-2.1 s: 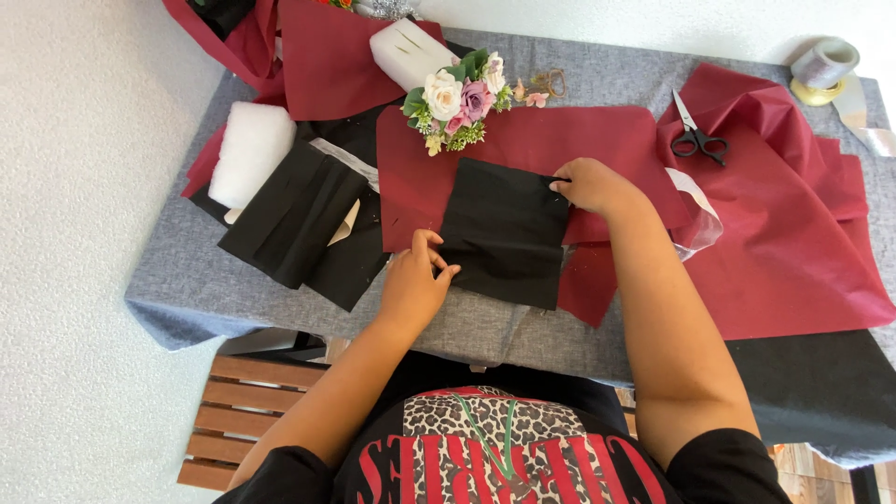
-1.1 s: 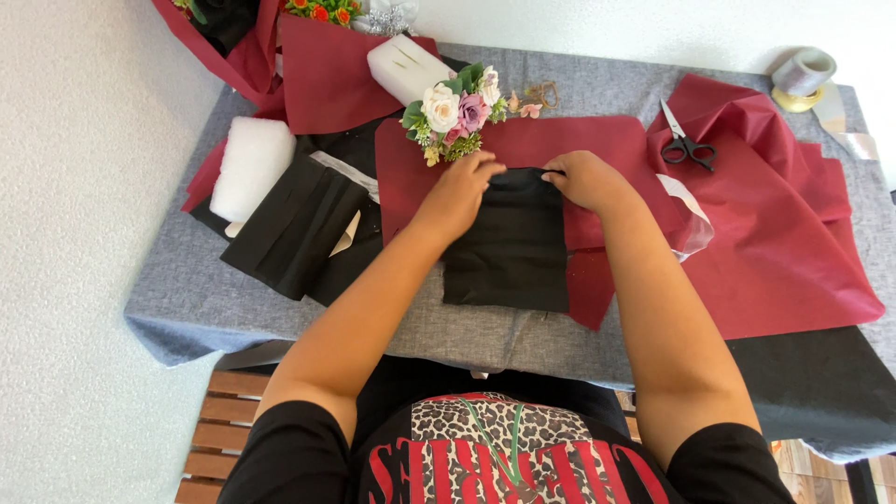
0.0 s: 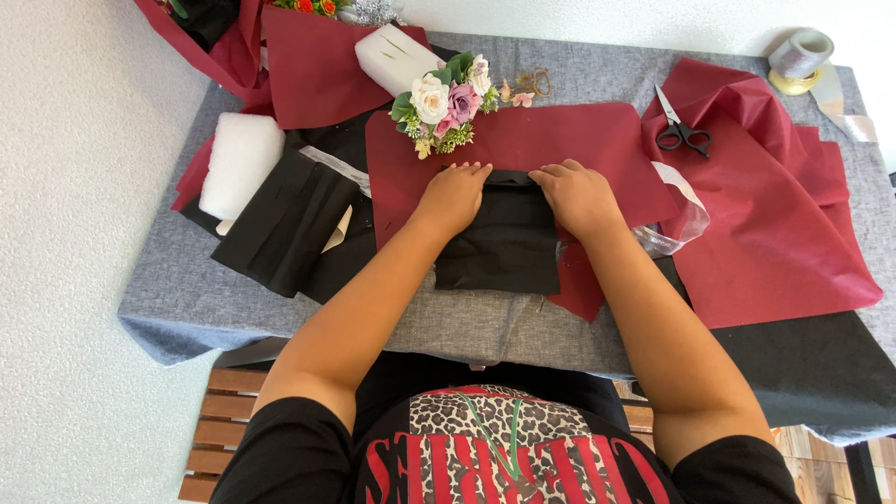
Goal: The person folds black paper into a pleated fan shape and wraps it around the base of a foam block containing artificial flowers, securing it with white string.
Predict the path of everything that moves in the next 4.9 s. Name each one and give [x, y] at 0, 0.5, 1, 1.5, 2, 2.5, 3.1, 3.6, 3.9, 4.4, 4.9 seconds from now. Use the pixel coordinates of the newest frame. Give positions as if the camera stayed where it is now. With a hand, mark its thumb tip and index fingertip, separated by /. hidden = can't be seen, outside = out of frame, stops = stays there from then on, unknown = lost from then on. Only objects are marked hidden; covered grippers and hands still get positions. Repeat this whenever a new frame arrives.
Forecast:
black paper sheet: [500, 232] [506, 232] [509, 232] [500, 231] [502, 232] [508, 236] [502, 239] [498, 237] [497, 238] [495, 239] [529, 135]
left hand: [476, 188]/[488, 168] [479, 203]/[487, 174] [483, 210]/[488, 176] [458, 184]/[468, 172] [466, 187]/[460, 161] [497, 214]/[499, 182] [500, 211]/[495, 180] [456, 186]/[453, 171] [454, 187]/[458, 175] [448, 186]/[461, 181] [474, 127]/[487, 112]
right hand: [543, 182]/[536, 175] [547, 196]/[536, 180] [546, 200]/[538, 181] [548, 195]/[541, 177] [540, 197]/[535, 179] [540, 204]/[536, 184] [511, 216]/[510, 180] [541, 195]/[546, 174] [544, 197]/[544, 184] [544, 188]/[536, 183] [610, 138]/[611, 132]

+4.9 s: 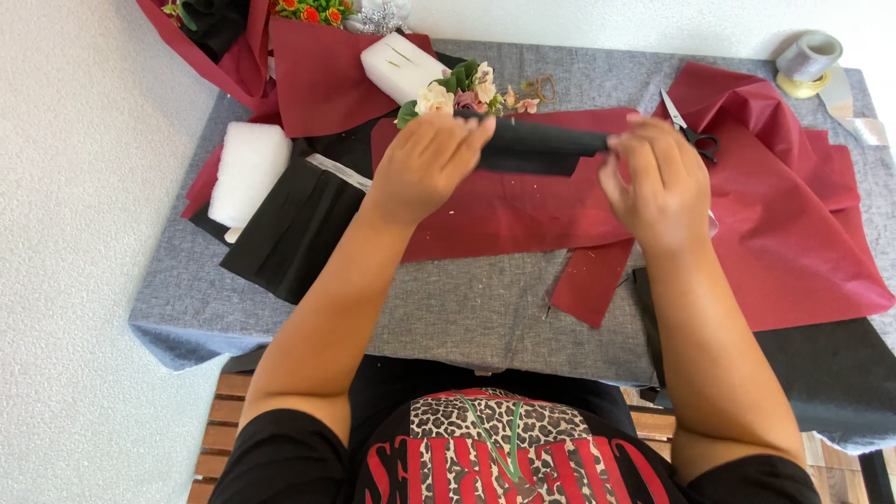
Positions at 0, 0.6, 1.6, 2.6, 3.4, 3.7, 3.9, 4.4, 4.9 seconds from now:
black paper sheet: [532, 146] [511, 210] [513, 211] [512, 207] stops
left hand: [476, 138]/[490, 123] [462, 266]/[466, 255] [394, 159]/[384, 177] [465, 265]/[467, 260] [465, 239]/[465, 243] [464, 231]/[466, 222] [463, 234]/[466, 233] [461, 228]/[471, 230] [459, 228]/[468, 225]
right hand: [613, 149]/[614, 143] [559, 268]/[556, 260] [563, 268]/[562, 267] [563, 268]/[559, 261] [571, 250]/[571, 241] [569, 236]/[578, 227] [571, 234]/[566, 230] [570, 243]/[562, 235] [570, 245]/[563, 239]

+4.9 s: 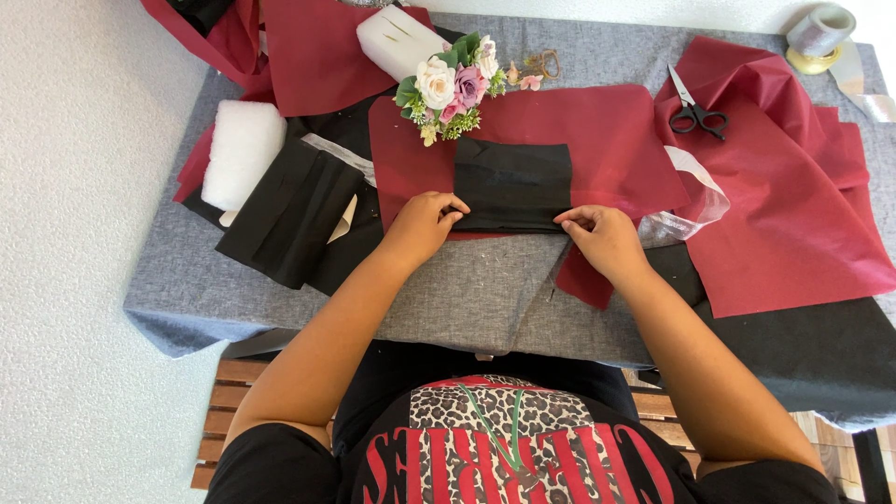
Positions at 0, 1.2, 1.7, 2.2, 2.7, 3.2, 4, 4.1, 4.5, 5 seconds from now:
black paper sheet: [512, 188] [512, 184] [511, 183] [511, 182] [510, 184] [511, 183] [536, 205] [523, 191] [514, 221] [514, 233]
left hand: [457, 213]/[466, 211] [503, 228]/[500, 213] [501, 226]/[501, 210] [498, 225]/[497, 212] [494, 231]/[497, 213] [486, 228]/[490, 216] [490, 154]/[493, 139] [485, 151]/[495, 139] [472, 190]/[481, 179] [473, 209]/[481, 204]
right hand: [569, 230]/[561, 225] [566, 233]/[567, 212] [565, 229]/[566, 220] [601, 199]/[610, 208] [549, 236]/[550, 208] [561, 227]/[557, 217] [602, 155]/[601, 143] [581, 167]/[579, 156] [563, 186]/[560, 175] [559, 215]/[554, 202]

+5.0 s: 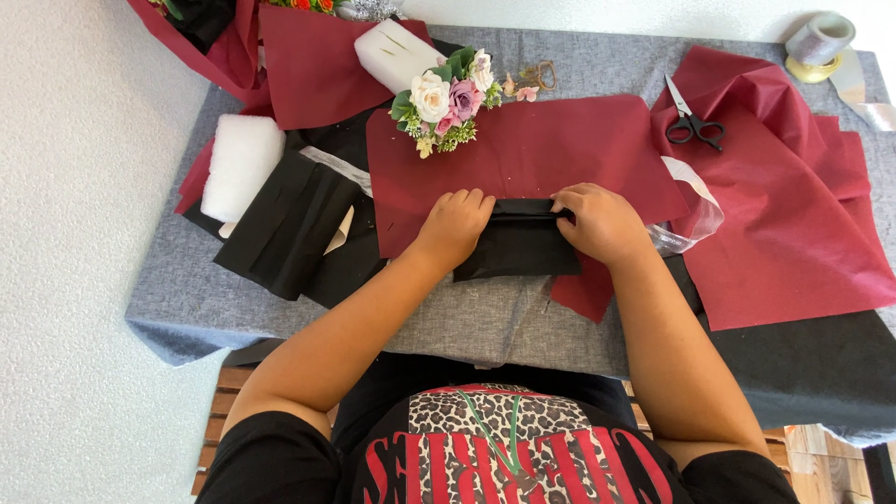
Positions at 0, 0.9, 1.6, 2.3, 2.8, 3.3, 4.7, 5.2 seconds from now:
black paper sheet: [518, 238] [522, 239] [513, 247] [505, 238] [512, 236] [498, 191] [499, 194] [501, 187]
left hand: [477, 214]/[484, 209] [491, 229]/[493, 207] [479, 231]/[502, 197] [467, 219]/[478, 191] [471, 223]/[469, 211] [459, 226]/[466, 209] [453, 199]/[461, 202] [463, 208]/[468, 198]
right hand: [563, 220]/[558, 207] [558, 224]/[552, 213] [544, 226]/[511, 209] [549, 225]/[546, 204] [545, 217]/[543, 209] [545, 221]/[546, 214] [552, 199]/[540, 196] [547, 204]/[542, 193]

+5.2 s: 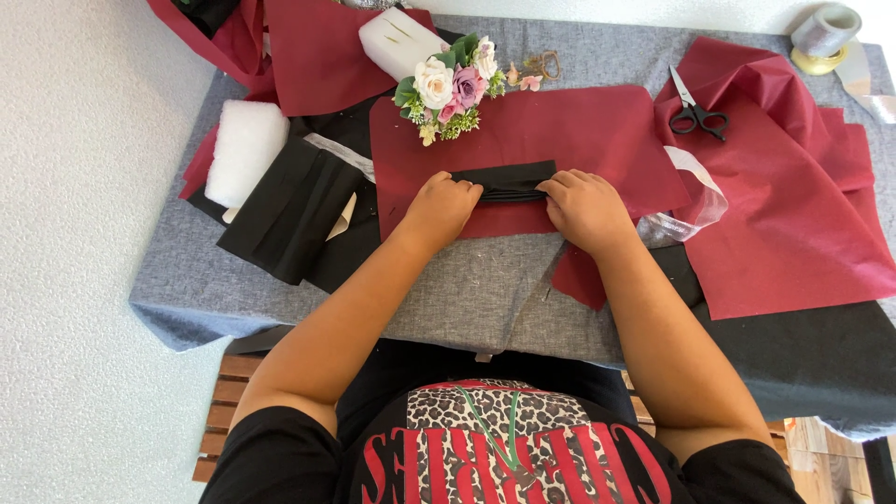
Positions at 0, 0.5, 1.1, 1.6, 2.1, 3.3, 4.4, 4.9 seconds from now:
black paper sheet: [505, 183] [510, 217] [508, 212] [506, 205] [514, 207] [498, 227] [494, 245] [490, 253]
left hand: [467, 204]/[473, 194] [468, 201]/[474, 190] [465, 198]/[471, 185] [522, 222]/[522, 213] [509, 193]/[508, 194] [479, 225]/[478, 218] [493, 259]/[498, 252] [507, 251]/[516, 254]
right hand: [551, 201]/[546, 190] [551, 212]/[544, 204] [545, 199]/[542, 193] [545, 202]/[542, 177] [546, 204]/[541, 181] [541, 215]/[545, 195] [528, 232]/[519, 209] [535, 222]/[530, 216]

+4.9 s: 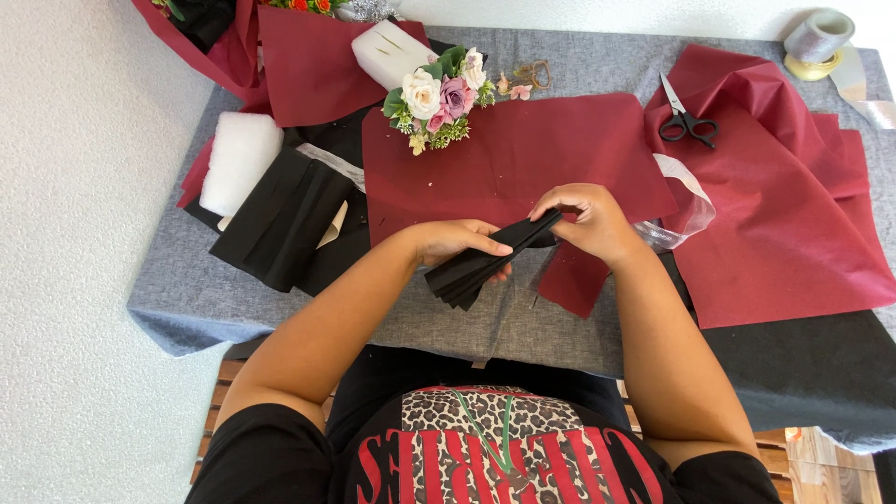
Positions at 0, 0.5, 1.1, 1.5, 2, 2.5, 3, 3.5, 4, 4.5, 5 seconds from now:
black paper sheet: [493, 253] [516, 226] [535, 231] [542, 207] [554, 174] [574, 192] [552, 131] [571, 143] [612, 130] [598, 130] [595, 123]
left hand: [509, 252]/[519, 255] [527, 227]/[534, 227] [543, 270]/[544, 271] [541, 251]/[539, 256] [553, 218]/[546, 224] [557, 223]/[543, 231] [551, 188]/[555, 190] [555, 208]/[554, 210] [559, 220]/[573, 221] [383, 50]/[425, 7] [422, 73]/[448, 22]
right hand: [537, 223]/[533, 217] [559, 188]/[538, 154] [534, 194]/[516, 200] [656, 140]/[593, 124] [532, 165]/[521, 180] [611, 150]/[602, 163] [538, 162]/[512, 166] [528, 153]/[523, 182] [581, 133]/[566, 141] [571, 138]/[550, 140] [568, 130]/[546, 134]

